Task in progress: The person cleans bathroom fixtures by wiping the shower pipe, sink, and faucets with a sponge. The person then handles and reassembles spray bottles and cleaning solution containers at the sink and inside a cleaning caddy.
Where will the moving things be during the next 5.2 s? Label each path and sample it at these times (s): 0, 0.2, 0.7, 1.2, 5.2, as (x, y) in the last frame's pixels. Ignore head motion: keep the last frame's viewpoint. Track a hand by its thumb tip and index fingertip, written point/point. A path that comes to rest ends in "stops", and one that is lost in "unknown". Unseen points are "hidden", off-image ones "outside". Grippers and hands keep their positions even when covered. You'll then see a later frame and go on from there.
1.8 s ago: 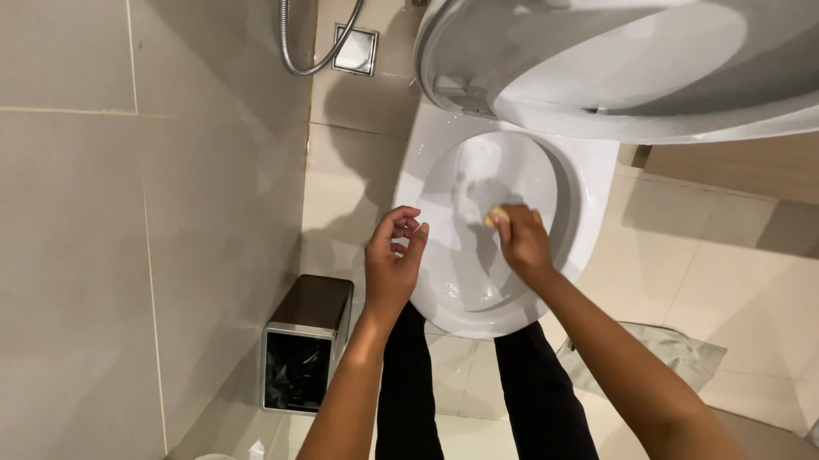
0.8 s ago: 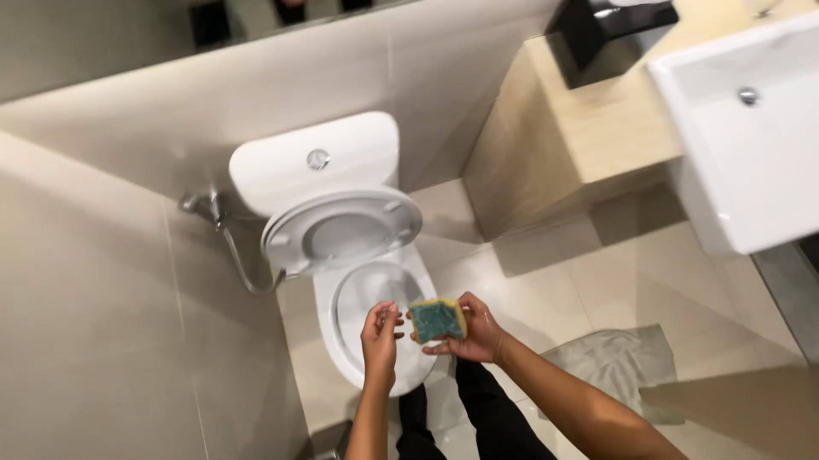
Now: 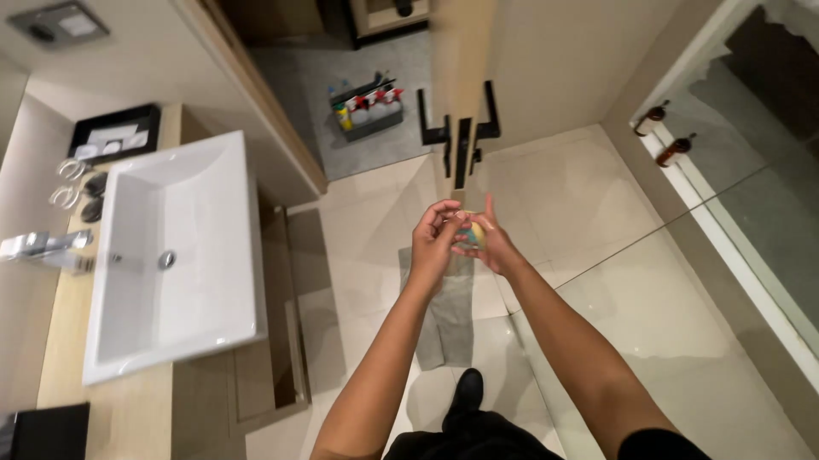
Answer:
yellow and green sponge: (472, 235) (435, 215) (506, 175) (646, 90) hidden
wooden door with black handle: (461, 109) (450, 97) (355, 44) (355, 44) hidden
left hand: (458, 218)/(458, 206) (510, 183)/(510, 173) (546, 94)/(546, 89) (653, 35)/(654, 36) unknown
right hand: (483, 208)/(469, 208) (454, 196)/(446, 191) (513, 152)/(487, 153) (680, 89)/(657, 69) unknown

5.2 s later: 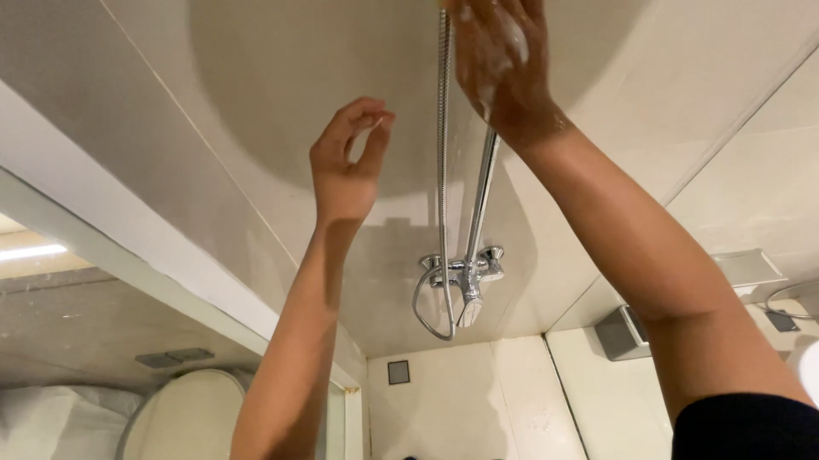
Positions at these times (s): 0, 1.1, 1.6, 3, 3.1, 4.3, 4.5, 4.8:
yellow and green sponge: hidden (474, 243) (475, 247) (477, 303) (472, 295) (486, 258) (507, 257) (487, 253)
left hand: (383, 122)/(379, 104) (440, 238)/(438, 230) (445, 259)/(438, 250) (457, 292)/(438, 268) (457, 288)/(436, 264) (455, 266)/(438, 248) (454, 269)/(439, 252) (458, 271)/(443, 254)

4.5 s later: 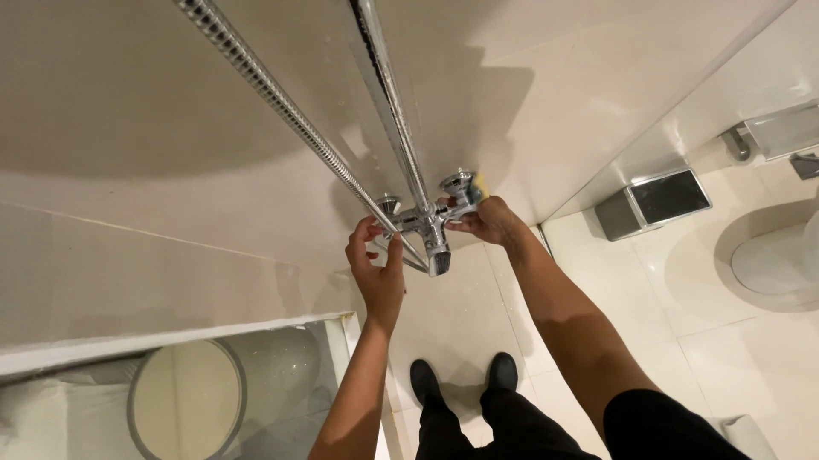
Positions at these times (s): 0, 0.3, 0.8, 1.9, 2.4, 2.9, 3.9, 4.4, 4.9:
yellow and green sponge: (480, 187) (456, 181) (452, 179) (446, 236) (413, 283) (374, 258) (398, 228) (397, 274) (440, 235)
flexible metal shower hose: (317, 143) (317, 143) (317, 143) (316, 193) (311, 202) (298, 202) (379, 223) stops
left hand: (401, 239)/(377, 219) (404, 243)/(381, 224) (392, 240)/(366, 220) (364, 238)/(350, 218) (368, 246)/(361, 239) (348, 252)/(346, 242) (383, 311)/(378, 288) (371, 304)/(371, 293) (392, 293)/(391, 281)
right hand: (474, 185)/(451, 198) (440, 188)/(471, 181) (438, 193)/(474, 188) (425, 238)/(439, 229) (404, 281)/(421, 267) (361, 257)/(371, 251) (382, 227)/(391, 199) (390, 290)/(403, 261) (435, 226)/(444, 230)

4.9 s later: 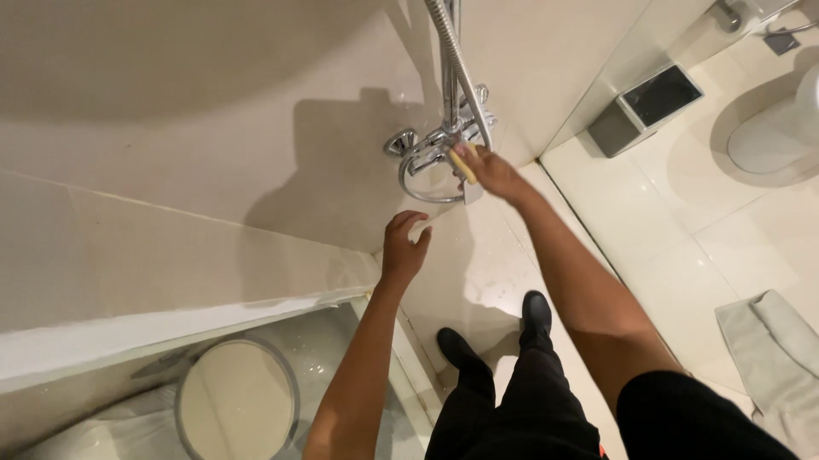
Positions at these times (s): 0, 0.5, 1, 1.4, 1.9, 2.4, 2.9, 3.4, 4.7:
yellow and green sponge: (463, 162) (469, 175) (531, 150) (451, 117) (428, 36) outside outside (466, 114) outside
left hand: (430, 230)/(426, 219) (424, 237)/(421, 227) (402, 214)/(395, 201) (398, 172)/(389, 159) (394, 116)/(382, 95) outside outside (548, 146)/(543, 128) outside
right hand: (458, 151)/(465, 158) (451, 183)/(486, 159) (531, 162)/(529, 118) (434, 113)/(431, 96) (416, 39)/outside unknown

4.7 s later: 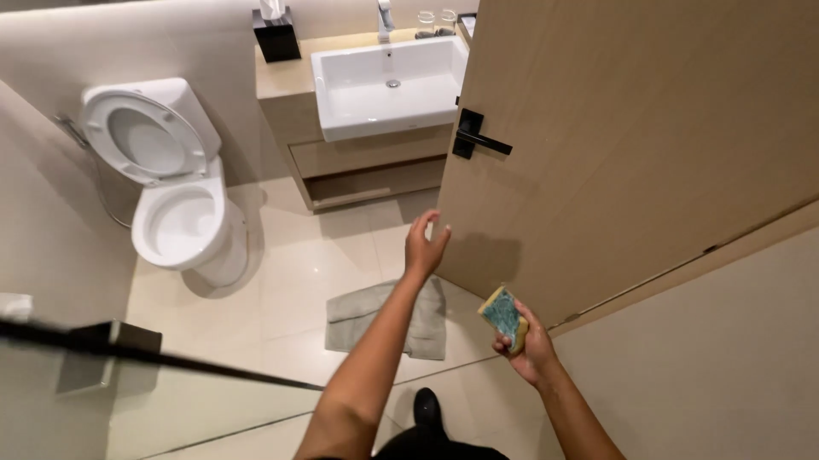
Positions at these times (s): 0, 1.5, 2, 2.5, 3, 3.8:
yellow and green sponge: (504, 318) (396, 41) (391, 43) (391, 15) (396, 21) (403, 30)
left hand: (449, 231)/(439, 214) (337, 38)/(340, 26) (357, 16)/(358, 9) (347, 16)/(348, 10) (337, 22)/(339, 16) (366, 24)/(366, 20)
right hand: (519, 304)/(503, 310) (397, 28)/(408, 35) (392, 32)/(390, 45) (385, 17)/(400, 10) (390, 63)/(387, 53) (408, 27)/(401, 33)

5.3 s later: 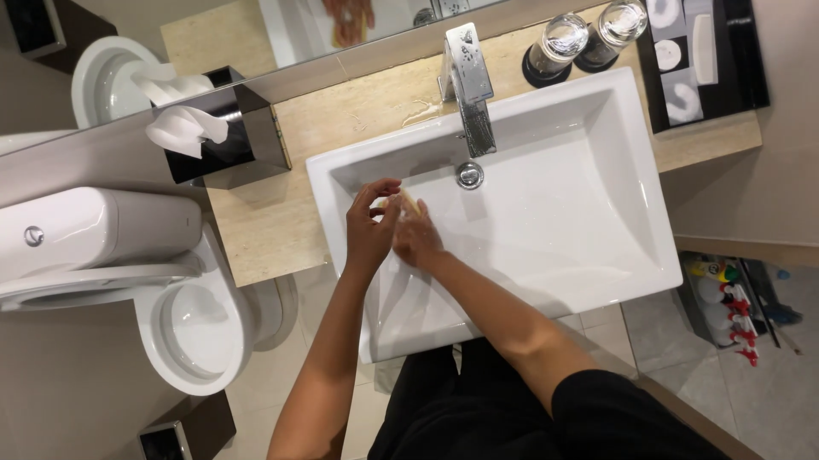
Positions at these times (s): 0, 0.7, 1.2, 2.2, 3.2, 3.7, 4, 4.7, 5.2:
yellow and green sponge: (408, 203) (494, 267) (498, 294) (764, 346) (759, 270) (759, 270) (759, 270) hidden hidden
red-trigger spray bottle with blue liquid: (720, 314) (720, 314) (720, 314) (720, 314) (714, 310) outside outside (661, 259) (538, 281)
left hand: (401, 197)/(400, 182) (486, 201)/(491, 185) (609, 226)/(622, 212) (808, 322)/outside (756, 302)/(765, 301) (806, 312)/(808, 301) outside (626, 326)/(625, 274) (608, 341)/(602, 266)
right hand: (393, 227)/(389, 199) (510, 289)/(492, 259) (508, 307)/(496, 292) (805, 359)/(790, 355) (729, 323)/(737, 311) outside outside (709, 403)/(762, 302) (587, 362)/(535, 274)

